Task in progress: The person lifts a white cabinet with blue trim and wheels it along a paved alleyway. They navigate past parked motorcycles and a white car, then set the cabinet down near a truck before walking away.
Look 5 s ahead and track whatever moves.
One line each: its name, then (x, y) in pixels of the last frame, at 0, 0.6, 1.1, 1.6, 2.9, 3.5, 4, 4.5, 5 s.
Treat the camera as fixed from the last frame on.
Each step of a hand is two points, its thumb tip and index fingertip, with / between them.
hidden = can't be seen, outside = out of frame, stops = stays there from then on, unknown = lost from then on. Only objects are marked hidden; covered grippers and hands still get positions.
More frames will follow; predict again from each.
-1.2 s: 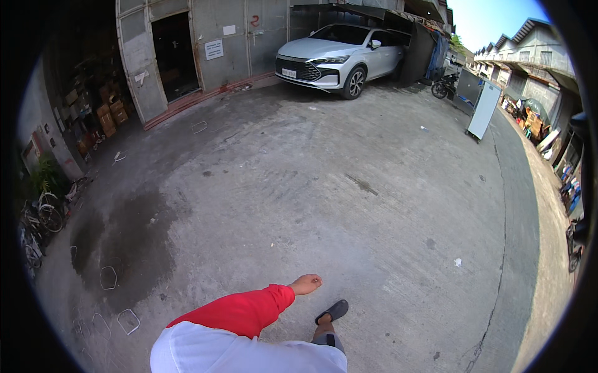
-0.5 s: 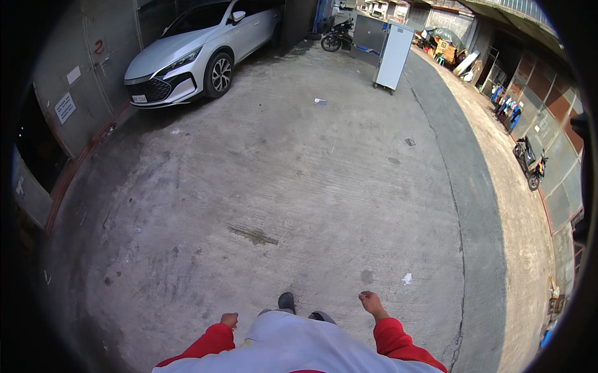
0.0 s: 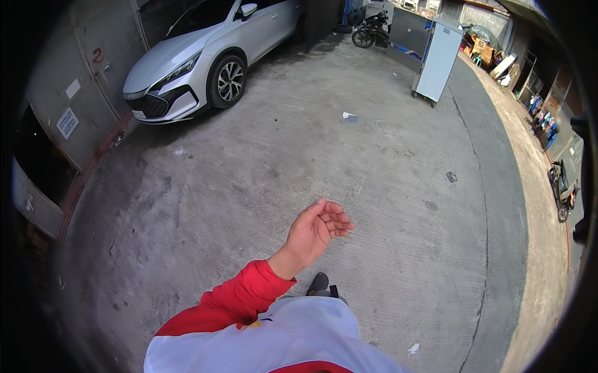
white wheeled cabinet with blue trim: (435, 62) (435, 62) (435, 62) (435, 62) (408, 9) (426, 19) (442, 26) (444, 31) (439, 37)
left hand: (314, 200)/(333, 211) (323, 41)/(328, 42) (340, 30)/(342, 32) (331, 31)/(333, 33) (367, 39)/(366, 40) (425, 35)/(426, 37) (437, 31)/(442, 32) (444, 33)/(448, 33) (460, 32)/(461, 33)
right hand: (355, 341)/(355, 345) (380, 161)/(381, 164) (367, 137)/(369, 143) (363, 53)/(363, 56) (403, 11)/(404, 11) (428, 20)/(429, 15) (435, 23)/(433, 16) (433, 23)/(431, 16) (428, 22)/(425, 17)

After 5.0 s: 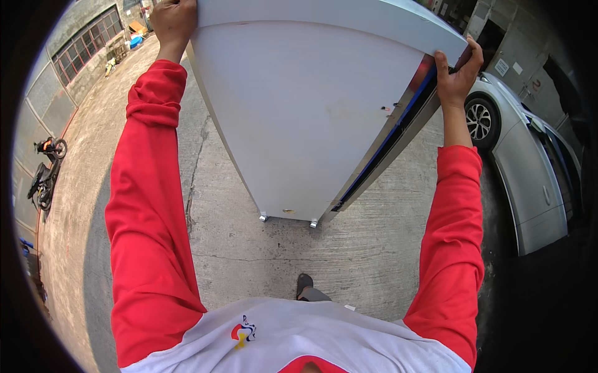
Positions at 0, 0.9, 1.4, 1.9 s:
white wheeled cabinet with blue trim: (308, 103) (315, 33) (310, 8) (303, 3)
right hand: (433, 44)/(468, 36) outside outside outside

